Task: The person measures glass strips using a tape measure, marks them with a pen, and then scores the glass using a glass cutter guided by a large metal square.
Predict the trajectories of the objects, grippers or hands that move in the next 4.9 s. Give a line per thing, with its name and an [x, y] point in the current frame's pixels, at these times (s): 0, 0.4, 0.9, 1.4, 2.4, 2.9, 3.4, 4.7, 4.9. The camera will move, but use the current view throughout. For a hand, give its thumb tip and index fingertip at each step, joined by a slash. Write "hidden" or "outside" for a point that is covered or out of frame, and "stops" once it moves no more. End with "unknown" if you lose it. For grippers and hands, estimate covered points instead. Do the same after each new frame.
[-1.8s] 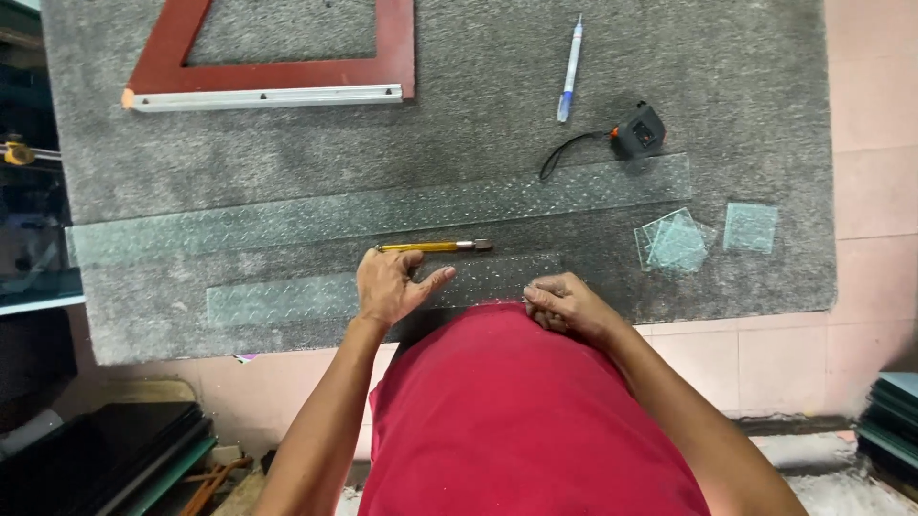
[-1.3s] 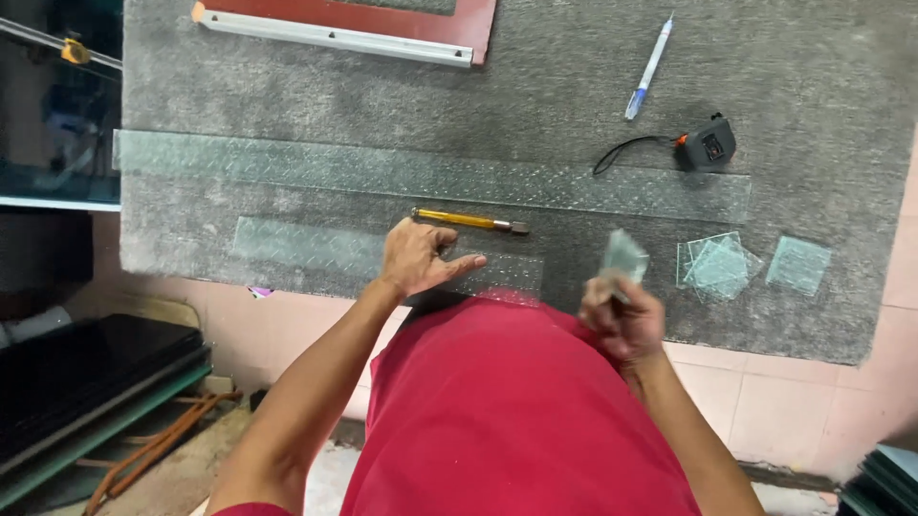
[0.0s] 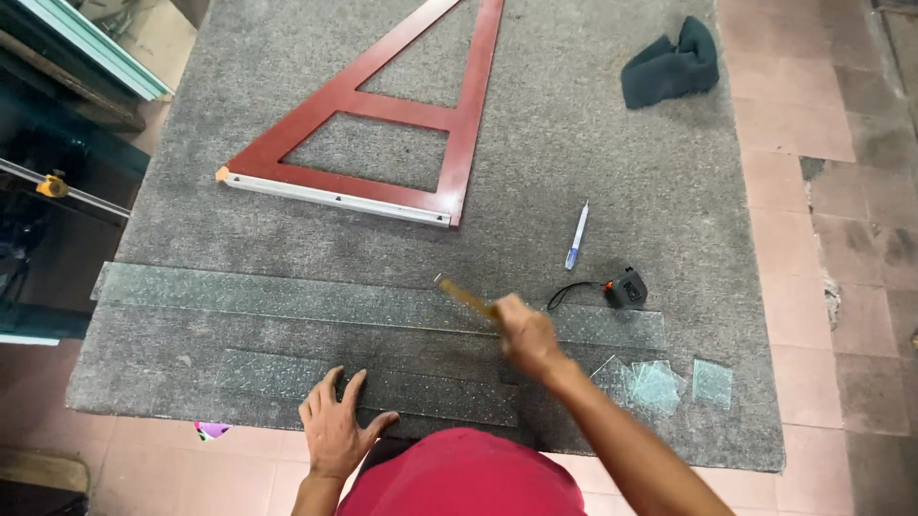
yellow-handled glass cutter: [476, 304] [503, 210] stops
white marker pen with blue end: [577, 236] [577, 236] [598, 211] [608, 321] [637, 235] hidden hidden [542, 339] [536, 344]
black and orange tape measure: [625, 290] [625, 290] [625, 290] [625, 290] [623, 244] [540, 327] hidden [335, 337] [338, 338]
long patterned glass strip: [380, 305] [380, 305] [380, 305] [385, 316] [414, 241] stops
shorter patterned glass strip: [370, 387] [365, 381] [365, 381] [365, 381] [381, 385] [445, 372] [390, 351] [375, 348] [375, 348]
left hand: [396, 414]/[361, 373] [399, 402]/[352, 358] [343, 301]/[341, 324] [333, 301]/[336, 332] [392, 400]/[371, 354] [405, 360]/[386, 321] [456, 374]/[419, 319] [362, 338]/[322, 323] [364, 340]/[325, 324]
right hand: [504, 314]/[497, 319] [523, 260]/[534, 253] [583, 239]/[580, 211] [585, 347]/[619, 302] [612, 259]/[630, 232] [500, 361]/[500, 330] [422, 375]/[421, 374] [523, 348]/[527, 342] [520, 347]/[526, 344]

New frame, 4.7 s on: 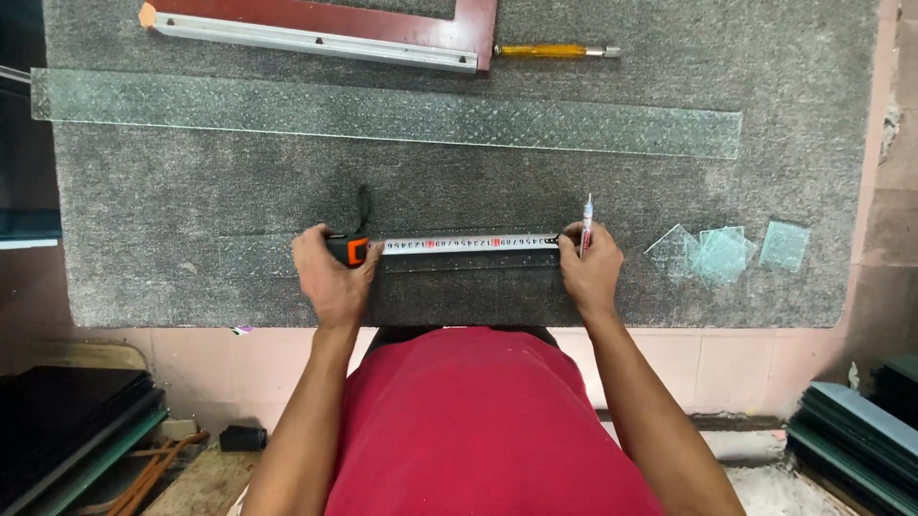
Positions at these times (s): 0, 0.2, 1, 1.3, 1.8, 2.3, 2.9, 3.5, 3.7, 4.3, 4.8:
white marker pen with blue end: [587, 228] [580, 234] [590, 289] [593, 287] [561, 290] [561, 289] [529, 297] [510, 297] stops
right hand: [564, 238]/[568, 231] [562, 238]/[568, 234] [580, 296]/[563, 270] [555, 268]/[557, 275] [534, 265]/[536, 263] [534, 264]/[535, 264] [502, 271]/[500, 269] [486, 268]/[488, 269] stops

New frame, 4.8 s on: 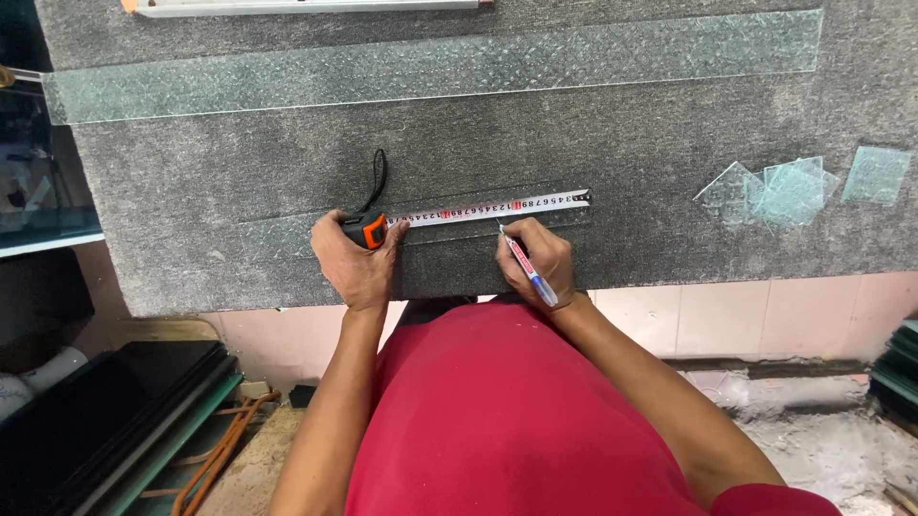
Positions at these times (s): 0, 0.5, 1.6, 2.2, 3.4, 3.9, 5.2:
large red triangular set square: [308, 6] [308, 6] [308, 6] [308, 6] [405, 87] stops
yellow-handled glass cutter: hidden hidden outside outside [587, 241] [571, 238] [569, 237]
white marker pen with blue end: [528, 267] [527, 269] [716, 157] [708, 94] stops
black and orange tape measure: [366, 229] [366, 229] [544, 192] [678, 142] stops
left hand: [404, 221]/[345, 215] [405, 222]/[344, 214] [572, 203]/[538, 176] [506, 30]/outside [444, 274]/[447, 221] [409, 272]/[394, 223] [413, 269]/[390, 227]
right hand: [505, 235]/[505, 236] [503, 237]/[505, 238] [716, 171]/[721, 159] [718, 102]/[731, 72] [557, 250]/[561, 251] [540, 248]/[541, 251] [541, 248]/[542, 251]

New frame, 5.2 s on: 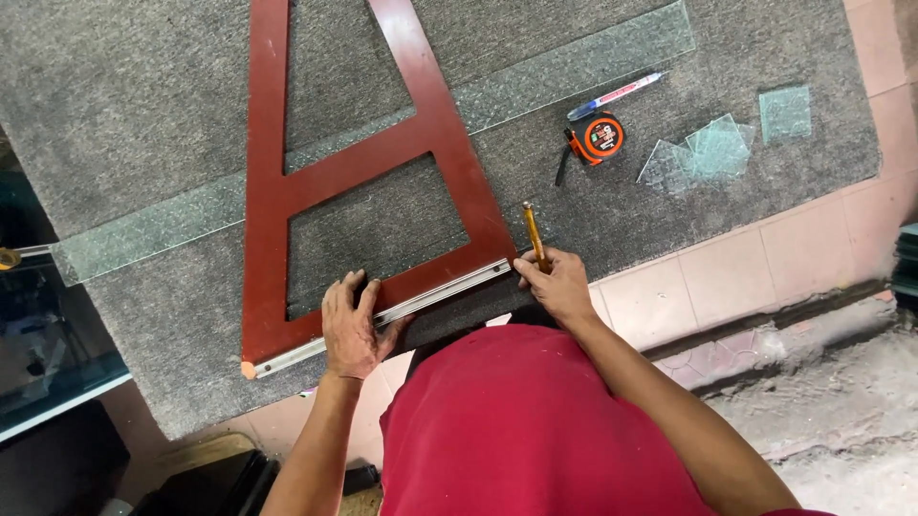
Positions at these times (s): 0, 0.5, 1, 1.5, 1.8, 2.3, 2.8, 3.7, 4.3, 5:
large red triangular set square: [356, 165] [356, 166] [358, 167] [359, 163] [359, 164] [358, 164] [358, 163] [358, 163] [333, 192] [326, 181]
yellow-handled glass cutter: [538, 245] [538, 241] [631, 244] [614, 254] [597, 255] [550, 249] [543, 247] [562, 293] [574, 305] [517, 280]
left hand: [409, 316]/[378, 285] [411, 314]/[380, 282] [387, 327]/[346, 289] [385, 329]/[342, 297] [386, 324]/[340, 291] [387, 325]/[338, 289] [386, 324]/[341, 297] [385, 325]/[340, 300] [356, 359]/[310, 329] [354, 343]/[311, 315]
right hand: [517, 262]/[519, 265] [517, 261]/[520, 264] [596, 235]/[582, 243] [583, 243]/[582, 244] [568, 246]/[568, 240] [527, 233]/[522, 228] [518, 234]/[524, 233] [538, 278]/[547, 281] [563, 306]/[550, 304] [488, 283]/[493, 284]

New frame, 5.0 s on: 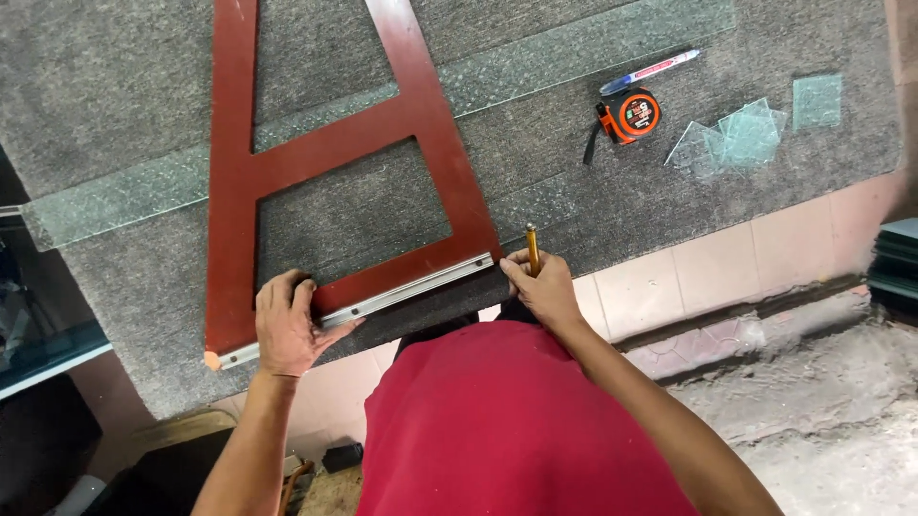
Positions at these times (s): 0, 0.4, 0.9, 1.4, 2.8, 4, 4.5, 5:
large red triangular set square: [334, 146] [334, 148] [332, 148] [327, 150] [326, 153] [310, 158] stops
yellow-handled glass cutter: [534, 261] [529, 260] [527, 256] [528, 255] [529, 255] [543, 284] [507, 252] [527, 297]
left hand: [359, 321]/[314, 290] [356, 322]/[313, 292] [362, 315]/[318, 287] [373, 313]/[330, 283] [376, 313]/[334, 283] [381, 313]/[331, 271] stops
right hand: [503, 263]/[506, 264] [499, 262]/[501, 265] [497, 262]/[500, 266] [495, 263]/[499, 262] [495, 264]/[499, 262] [526, 262]/[529, 265] [500, 231]/[506, 234] [518, 275]/[530, 279]

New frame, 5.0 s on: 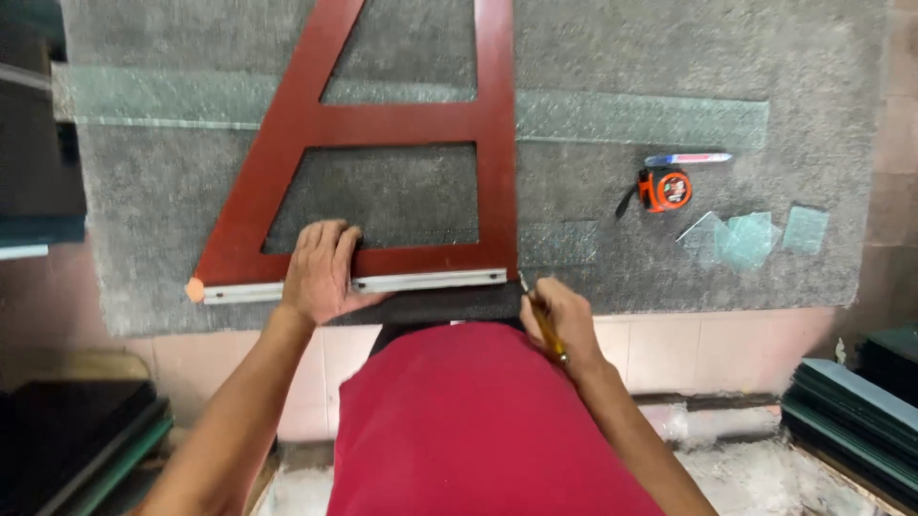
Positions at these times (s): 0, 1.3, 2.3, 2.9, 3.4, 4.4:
large red triangular set square: [394, 123] outside outside stops
yellow-handled glass cutter: [542, 318] hidden [544, 177] stops
shorter patterned glass strip: [430, 247] hidden [468, 267] [481, 262] [459, 268] [425, 252]
left hand: [389, 295]/[357, 235] [410, 86]/[380, 28] [490, 257]/[447, 254] [493, 244]/[450, 256] [492, 251]/[448, 263] [480, 233]/[453, 225]
right hand: [528, 299]/[539, 305] [531, 187]/[535, 200] [600, 262]/[595, 267] [594, 284]/[591, 301] [589, 293]/[588, 306] [548, 301]/[552, 251]

